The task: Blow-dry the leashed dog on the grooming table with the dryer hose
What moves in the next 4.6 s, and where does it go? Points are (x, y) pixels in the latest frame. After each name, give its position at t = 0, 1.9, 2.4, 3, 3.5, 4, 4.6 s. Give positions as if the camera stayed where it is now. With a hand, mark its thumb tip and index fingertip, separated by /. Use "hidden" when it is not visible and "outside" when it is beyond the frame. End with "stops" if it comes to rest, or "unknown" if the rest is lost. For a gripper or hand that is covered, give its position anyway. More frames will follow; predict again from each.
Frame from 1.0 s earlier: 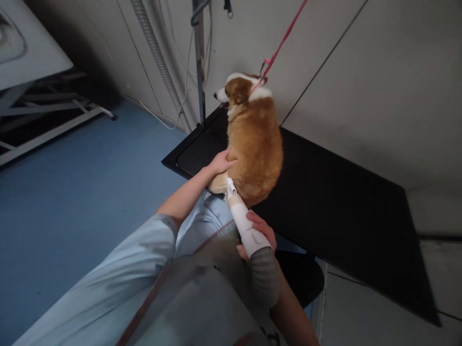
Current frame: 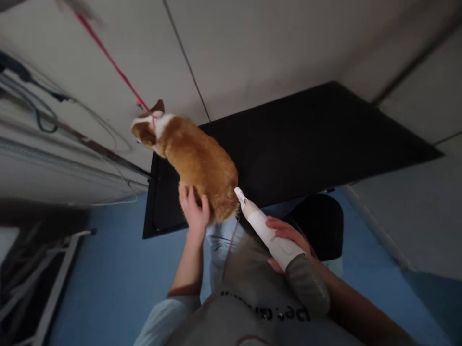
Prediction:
gray dryer hose with white nozzle: (278, 244) hidden hidden (300, 177) (269, 124) (273, 113) (247, 120)
brown and white corgi: (196, 161) hidden (207, 173) (199, 154) (200, 148) stops

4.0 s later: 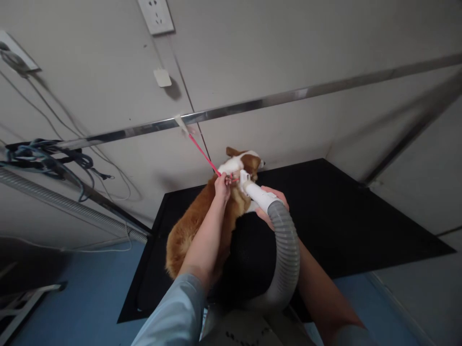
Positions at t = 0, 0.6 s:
gray dryer hose with white nozzle: (267, 201) (245, 200)
right hand: (254, 208)/(266, 190) (241, 206)/(240, 193)

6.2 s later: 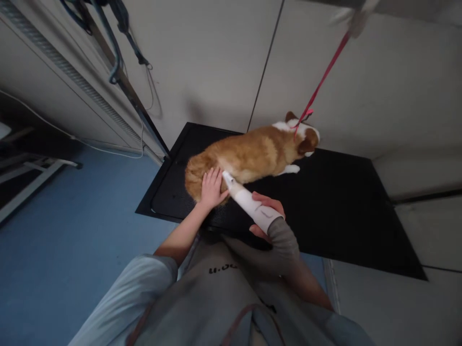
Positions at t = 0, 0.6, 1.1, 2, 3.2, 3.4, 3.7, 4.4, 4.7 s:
gray dryer hose with white nozzle: (260, 212) (247, 204) (227, 187) (229, 173) hidden hidden (258, 170) (228, 156) (221, 160)
left hand: (228, 188)/(220, 169) (219, 183)/(214, 169) unknown
right hand: (248, 225)/(258, 205) (236, 213)/(246, 194) (223, 195)/(222, 184) (221, 182)/(230, 170) unknown

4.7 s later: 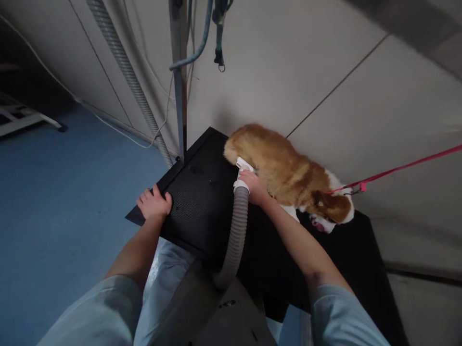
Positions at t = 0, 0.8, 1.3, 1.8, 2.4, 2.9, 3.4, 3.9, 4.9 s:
gray dryer hose with white nozzle: (243, 183) (230, 177) (222, 163) (239, 172) (299, 170) (273, 135) (235, 138) (219, 157) (245, 181)
right hand: (238, 187)/(237, 180) (227, 179)/(225, 173) (220, 169)/(218, 163) (233, 177)/(234, 166) (285, 172)/(293, 164) (264, 141)/(266, 134) (233, 145)/(234, 138) (219, 160)/(219, 154) (239, 186)/(238, 178)

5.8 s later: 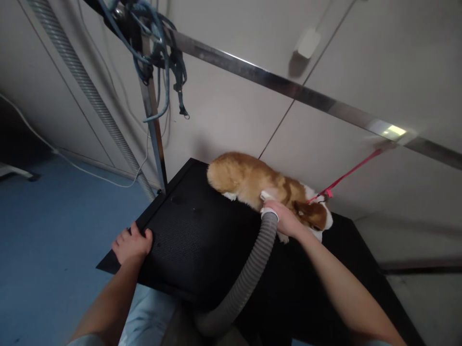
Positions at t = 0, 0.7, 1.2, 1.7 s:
gray dryer hose with white nozzle: (269, 211) (284, 190) (242, 174) (205, 161)
right hand: (266, 216)/(262, 208) (271, 194)/(278, 184) unknown

